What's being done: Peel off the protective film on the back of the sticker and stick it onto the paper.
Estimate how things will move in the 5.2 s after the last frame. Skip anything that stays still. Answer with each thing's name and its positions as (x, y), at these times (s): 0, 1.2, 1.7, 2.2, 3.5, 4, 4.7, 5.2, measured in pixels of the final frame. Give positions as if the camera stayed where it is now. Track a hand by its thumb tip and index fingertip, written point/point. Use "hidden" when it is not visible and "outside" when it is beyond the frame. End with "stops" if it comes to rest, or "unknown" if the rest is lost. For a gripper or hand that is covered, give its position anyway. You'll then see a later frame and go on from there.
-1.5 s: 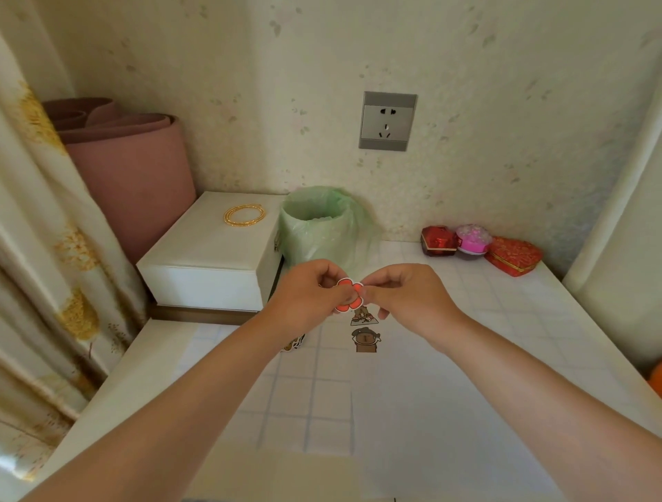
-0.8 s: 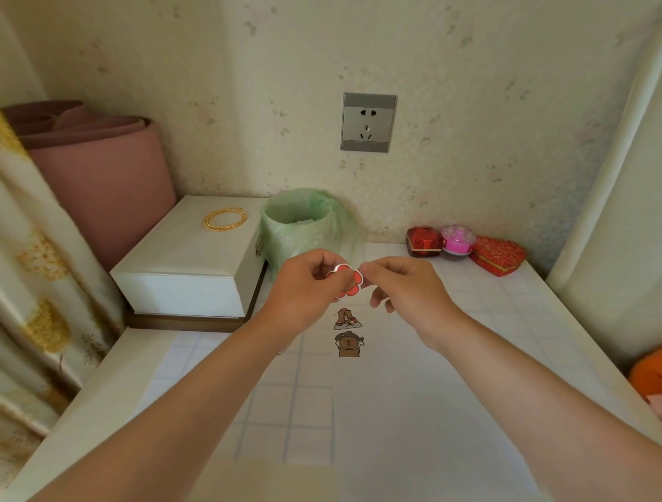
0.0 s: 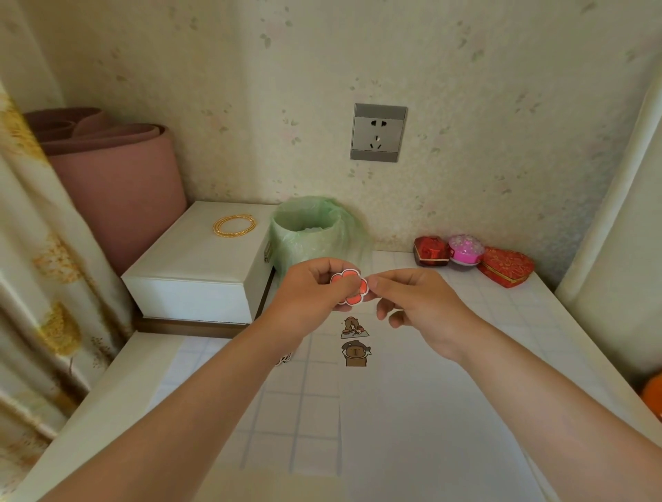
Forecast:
red flower sticker: (352, 287) (351, 290) (352, 292) (353, 289) (356, 288) (340, 286) (251, 251) (254, 245)
left hand: (356, 275)/(360, 277) (359, 288)/(363, 285) (359, 288)/(363, 285) (361, 285)/(363, 279) (350, 288)/(356, 295) (338, 284)/(343, 288) (231, 250)/(233, 264) (231, 246)/(237, 261)
right hand: (369, 284)/(362, 290) (371, 285)/(366, 295) (371, 289)/(363, 300) (374, 286)/(364, 301) (362, 281)/(358, 285) (345, 280)/(341, 286) (315, 224)/(310, 233) (300, 210)/(297, 210)

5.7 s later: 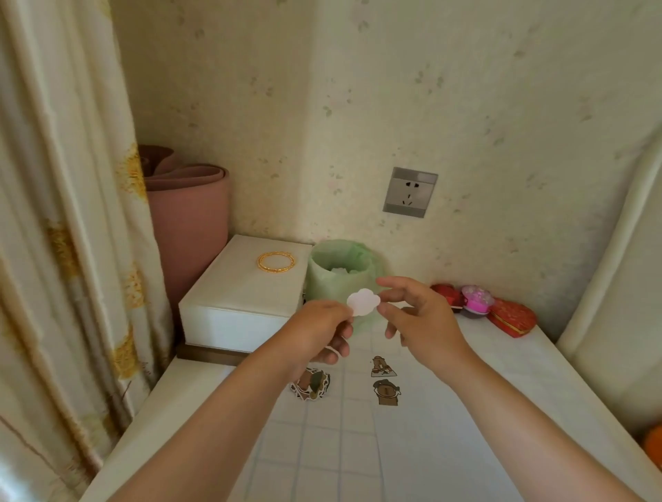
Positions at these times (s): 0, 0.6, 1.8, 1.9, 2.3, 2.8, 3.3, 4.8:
red flower sticker: (363, 302) (392, 326) (405, 322) (407, 325) (415, 361) (404, 368) stops
left hand: (346, 314)/(352, 325) (378, 329)/(380, 345) (400, 333)/(399, 332) (403, 341)/(405, 338) (395, 392)/(393, 368) (393, 396)/(390, 367) (394, 396)/(391, 367) (398, 390)/(418, 378)
right hand: (381, 306)/(377, 284) (399, 331)/(402, 330) (412, 327)/(406, 332) (417, 328)/(413, 330) (426, 358)/(425, 361) (411, 358)/(413, 366) (408, 360)/(414, 369) (435, 377)/(411, 369)

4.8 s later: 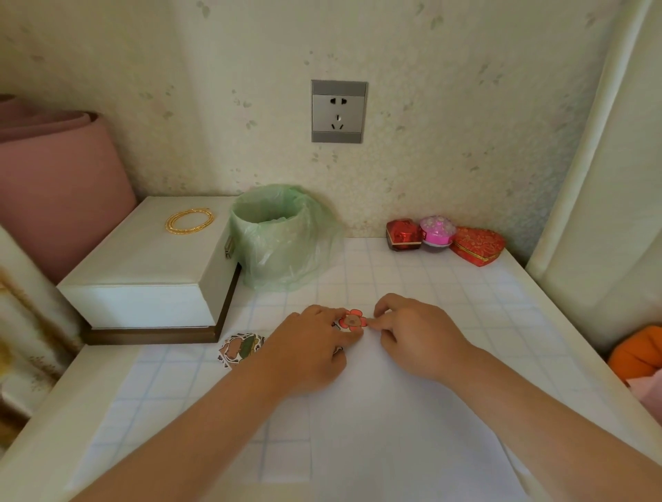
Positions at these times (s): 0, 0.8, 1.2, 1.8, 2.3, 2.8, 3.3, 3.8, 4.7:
capybara on green turtle sticker: (242, 347) (242, 347) (242, 347) (242, 347) (242, 347) (242, 347) (242, 347) (246, 355) (271, 335)
left hand: (341, 344)/(365, 327) (352, 356)/(349, 317) (364, 367)/(361, 320) (339, 366)/(335, 345) (338, 369)/(348, 359) (256, 330)/(271, 310) (236, 366)/(245, 371) (238, 361)/(244, 342) (253, 321)/(259, 319)
right hand: (382, 323)/(359, 318) (383, 349)/(362, 330) (382, 349)/(366, 332) (384, 348)/(374, 337) (383, 347)/(373, 340) (323, 332)/(311, 325) (239, 355)/(248, 342) (253, 360)/(253, 334) (273, 342)/(274, 337)

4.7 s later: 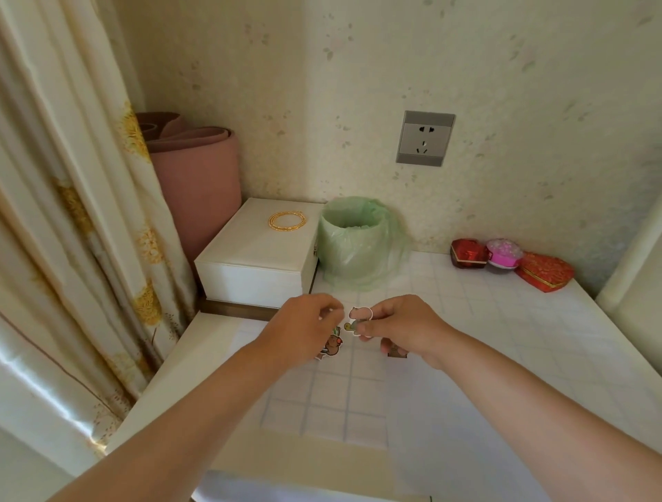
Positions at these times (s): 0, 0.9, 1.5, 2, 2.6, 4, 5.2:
capybara on green turtle sticker: (358, 322) (401, 289) (413, 293) (410, 285) stops
left hand: (342, 309)/(343, 308) (402, 279)/(400, 283) (416, 282)/(417, 286) (412, 275)/(415, 280) (411, 274)/(415, 279) (414, 282)/(411, 278) (404, 279)/(401, 287)
right hand: (357, 329)/(357, 325) (414, 280)/(411, 290) (426, 290)/(422, 295) (424, 286)/(416, 294) (424, 284)/(416, 295) (423, 285)/(417, 299) (412, 273)/(409, 284)

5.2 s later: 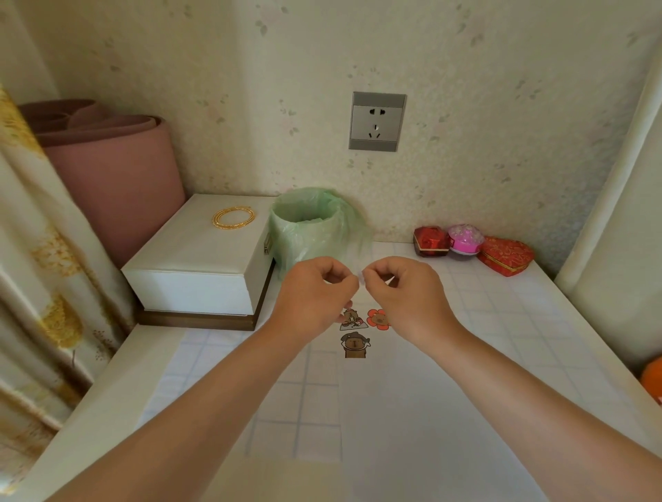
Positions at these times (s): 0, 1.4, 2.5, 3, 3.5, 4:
capybara on green turtle sticker: (358, 278) (268, 240) (357, 295) (360, 329) (361, 342) (373, 324)
white turtle sticker backing film: (363, 277) (299, 218) hidden hidden hidden hidden
left hand: (357, 275)/(353, 284) (255, 251)/(259, 264) (352, 290)/(335, 292) (343, 311)/(341, 319) (346, 327)/(348, 337) (355, 324)/(356, 326)
right hand: (364, 269)/(362, 281) (315, 203)/(309, 202) (365, 297)/(367, 305) (362, 317)/(375, 332) (364, 326)/(379, 342) (387, 333)/(383, 330)

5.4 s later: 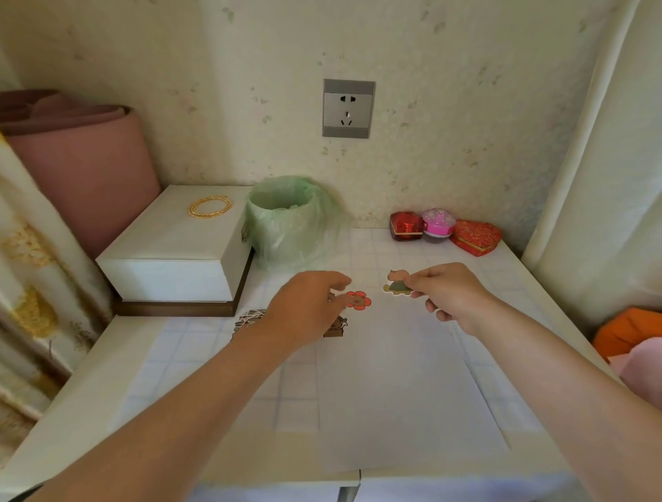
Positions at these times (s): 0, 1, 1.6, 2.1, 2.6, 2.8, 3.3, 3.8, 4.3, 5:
capybara on green turtle sticker: (398, 283) (385, 299) stops
left hand: (348, 293)/(349, 276) (363, 332)/(369, 294) (373, 322)/(378, 299) (385, 323)/(385, 295) (383, 320)/(389, 302) (375, 313)/(372, 320) (378, 319)/(383, 298) (388, 328)/(387, 291) (374, 319)/(374, 298) (353, 308)/(361, 284)
right hand: (407, 279)/(406, 286) (378, 291)/(391, 306) (376, 294)/(392, 302) (396, 295)/(407, 293) (411, 307)/(390, 303) (409, 307)/(392, 303) (410, 310)/(393, 303) (407, 321)/(388, 286) (410, 315)/(392, 297) (374, 304)/(364, 295)

